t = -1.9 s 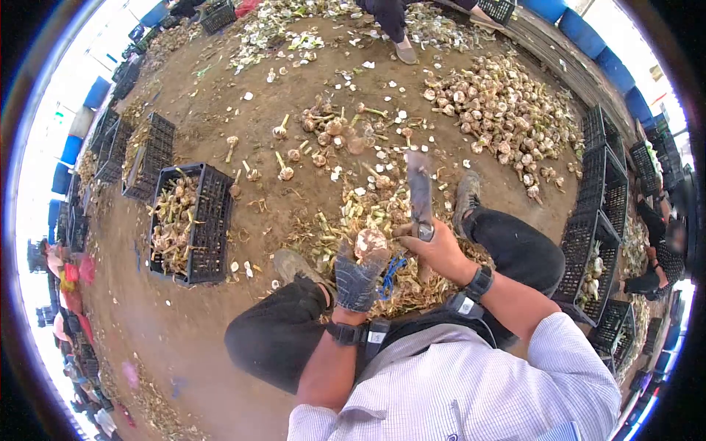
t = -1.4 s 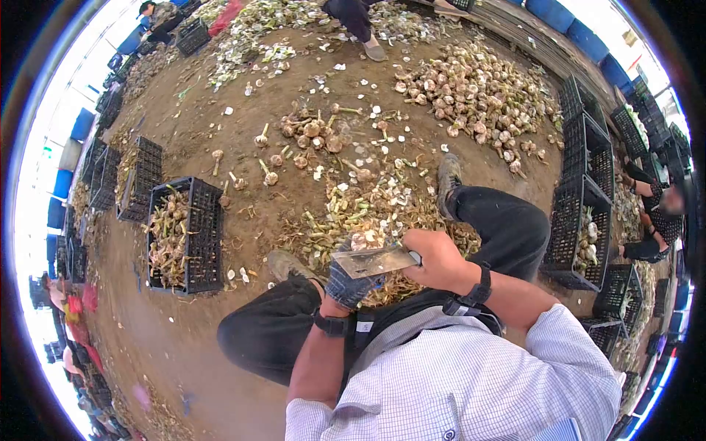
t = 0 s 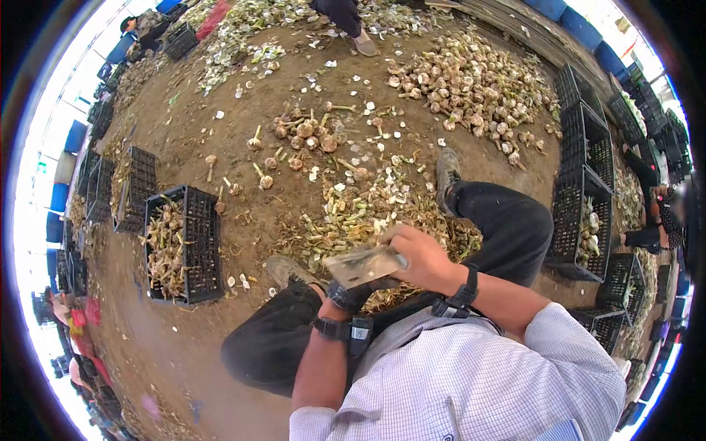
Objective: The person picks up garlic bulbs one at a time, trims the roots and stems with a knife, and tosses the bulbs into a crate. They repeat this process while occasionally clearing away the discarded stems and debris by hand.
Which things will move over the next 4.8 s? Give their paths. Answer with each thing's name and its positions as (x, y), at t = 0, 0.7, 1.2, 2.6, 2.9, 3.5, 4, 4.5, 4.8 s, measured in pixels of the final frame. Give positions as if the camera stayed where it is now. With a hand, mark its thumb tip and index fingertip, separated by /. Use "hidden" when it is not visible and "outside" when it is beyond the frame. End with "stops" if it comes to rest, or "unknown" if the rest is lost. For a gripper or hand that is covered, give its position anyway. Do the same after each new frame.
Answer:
broad-bladed knife: (366, 266) (397, 207) (413, 176) (344, 181) (361, 185) (390, 270) (381, 268) (413, 214) (418, 205)
garlic bulb: hidden (360, 286) (394, 227) hidden hidden hidden hidden hidden hidden
garlic bulb: (361, 173) (361, 173) (361, 173) (352, 207) (372, 232) (387, 248) (370, 256) (364, 256) (394, 248)
left hand: (383, 266)/(386, 251) (367, 266)/(380, 262) (382, 264)/(368, 248) (362, 241)/(340, 227) (389, 249)/(377, 226) (399, 282)/(390, 251) (387, 280)/(383, 260) (386, 270)/(376, 248) (399, 268)/(387, 247)
right hand: (388, 265)/(394, 248) (411, 247)/(422, 246) (410, 208)/(412, 206) (354, 202)/(365, 204) (372, 213)/(376, 224) (423, 277)/(428, 262) (406, 272)/(411, 257) (417, 240)/(420, 240) (401, 253)/(404, 236)

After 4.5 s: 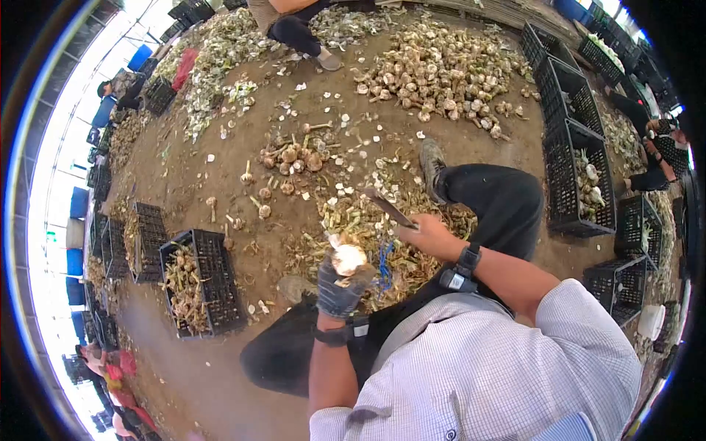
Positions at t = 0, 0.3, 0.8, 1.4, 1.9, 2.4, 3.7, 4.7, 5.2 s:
broad-bladed knife: (390, 211) (384, 201) (363, 251) (375, 211) (451, 74) (345, 142) (371, 233) (371, 208) (368, 246)
garlic bulb: (347, 259) (372, 246) (363, 273) (373, 274) (408, 93) hidden hidden hidden hidden
garlic bulb: hidden hidden hidden hidden hidden hidden (366, 274) (370, 255) (360, 245)
left hand: (369, 268)/(357, 250) (384, 264)/(370, 246) (373, 273)/(370, 259) (378, 270)/(370, 261) (357, 259)/(350, 250) (368, 273)/(364, 268) (360, 256)/(364, 253) (372, 262)/(370, 248) (378, 259)/(365, 242)
right hand: (398, 234)/(404, 234) (377, 249)/(379, 233) (386, 260)/(390, 247) (383, 242)/(391, 238) (425, 104)/(430, 111) (344, 147)/(351, 139) (382, 239)/(387, 232) (375, 243)/(378, 240) (386, 250)/(392, 243)

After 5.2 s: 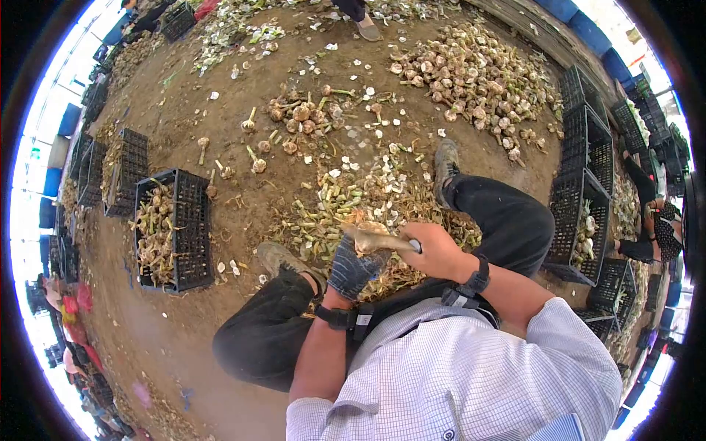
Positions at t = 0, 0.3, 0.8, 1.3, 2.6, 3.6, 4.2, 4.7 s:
broad-bladed knife: (381, 240) (379, 256) (375, 255) (384, 209) (457, 128) (278, 161) (303, 168) (347, 181)
garlic bulb: (370, 235) (375, 235) (366, 239) (353, 244) (429, 147) hidden hidden hidden
garlic bulb: (289, 147) (289, 147) (289, 147) (289, 147) (289, 147) hidden hidden (369, 235)
left hand: (386, 255)/(374, 233) (389, 264)/(374, 236) (382, 268)/(373, 243) (366, 256)/(357, 236) (382, 252)/(362, 234) (348, 236)/(335, 245) (362, 240)/(342, 236) (371, 238)/(346, 220)
right hand: (400, 250)/(407, 243) (408, 261)/(414, 247) (400, 258)/(403, 244) (399, 228)/(407, 225) (439, 149)/(435, 153) (294, 154)/(286, 145) (336, 197)/(331, 179) (357, 225)/(357, 212)

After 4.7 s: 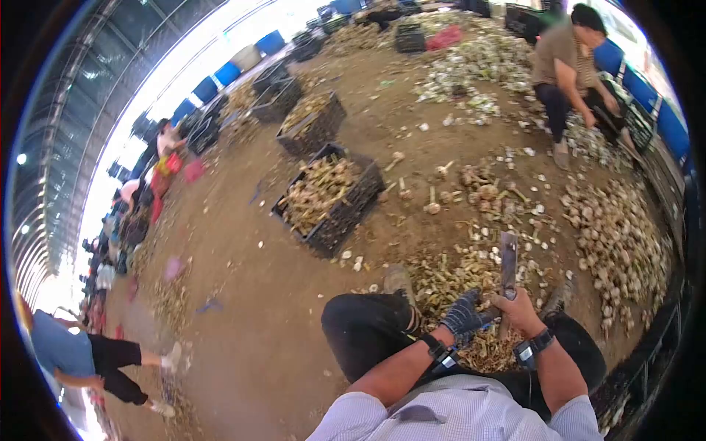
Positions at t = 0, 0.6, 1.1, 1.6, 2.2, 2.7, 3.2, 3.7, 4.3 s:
broad-bladed knife: (509, 265) (500, 320) (492, 325) (494, 316) (497, 305) (509, 316) (519, 292) (621, 273) (523, 216)
garlic bulb: (489, 312) (508, 309) (502, 311) (502, 299) (495, 310) (489, 318) (492, 325) (603, 264) hidden
left hand: (495, 313)/(485, 291) (498, 332)/(504, 319) (490, 335)/(493, 325) (492, 324)/(493, 311) (480, 321)/(484, 309) (487, 321)/(492, 319) (487, 318)/(487, 321) (482, 319)/(477, 312) (463, 312)/(460, 313)
right hand: (496, 297)/(498, 290) (510, 338)/(520, 332) (503, 342)/(514, 333) (517, 329)/(522, 330) (499, 321)/(510, 310) (507, 326)/(513, 324) (509, 315)/(508, 318) (590, 271)/(585, 278) (528, 231)/(535, 227)

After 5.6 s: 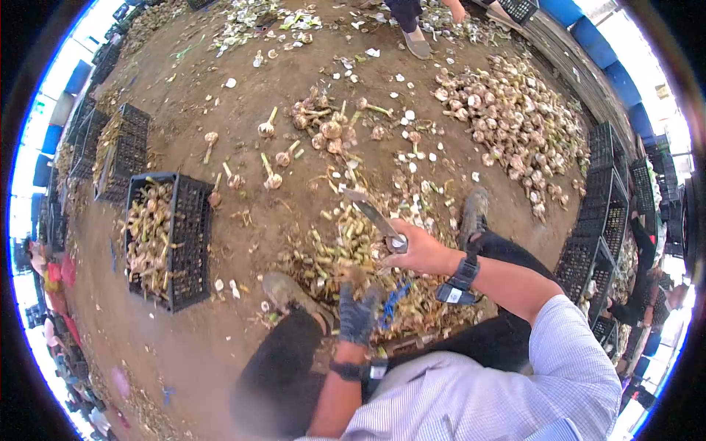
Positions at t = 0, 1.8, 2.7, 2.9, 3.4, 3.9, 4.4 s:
broad-bladed knife: (375, 217) (448, 287) (412, 316) (430, 280) (488, 192) (456, 169) hidden
garlic bulb: (381, 252) (397, 319) (401, 324) (425, 309) hidden hidden hidden
left hand: (371, 287)/(366, 274) (411, 325)/(405, 302) (407, 334)/(400, 317) (391, 316)/(389, 299) (389, 307)/(381, 292) (380, 296)/(372, 287) (385, 283)/(383, 276)
right hand: (384, 263)/(384, 234) (438, 325)/(436, 305) (410, 333)/(414, 319) (421, 315)/(424, 302) (483, 220)/(491, 217) (465, 188)/(469, 184) (447, 212)/(449, 206)

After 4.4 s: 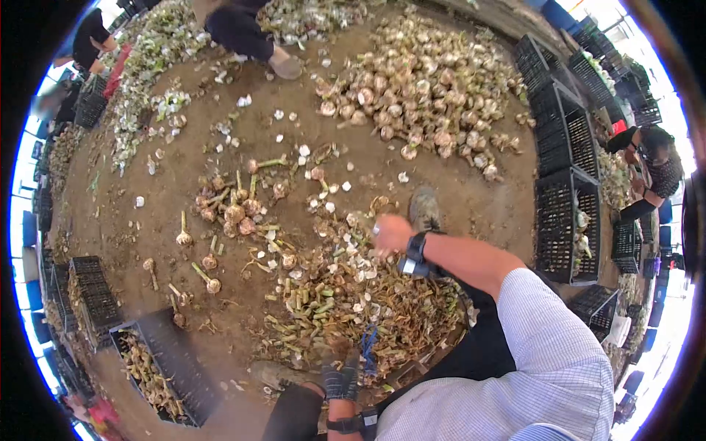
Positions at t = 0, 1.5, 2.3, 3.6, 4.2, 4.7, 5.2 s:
broad-bladed knife: hidden (380, 363) (381, 226) (354, 404) (370, 423) (392, 365) (379, 417)
garlic bulb: (383, 254) (368, 380) hidden hidden hidden hidden hidden
garlic bulb: hidden hidden hidden (340, 401) (362, 384) (360, 407) (367, 395)
left hand: (344, 350)/(342, 340) (379, 385)/(372, 371) (368, 372)/(351, 362) (364, 406)/(349, 394) (379, 401)/(372, 386) (373, 419)/(366, 404) (385, 413)/(380, 399)
right hand: (380, 243)/(381, 234) (390, 393)/(396, 381) (371, 236)/(382, 227) (359, 420)/(367, 403) (401, 422)/(402, 413) (411, 376)/(417, 367) (408, 415)/(409, 407)

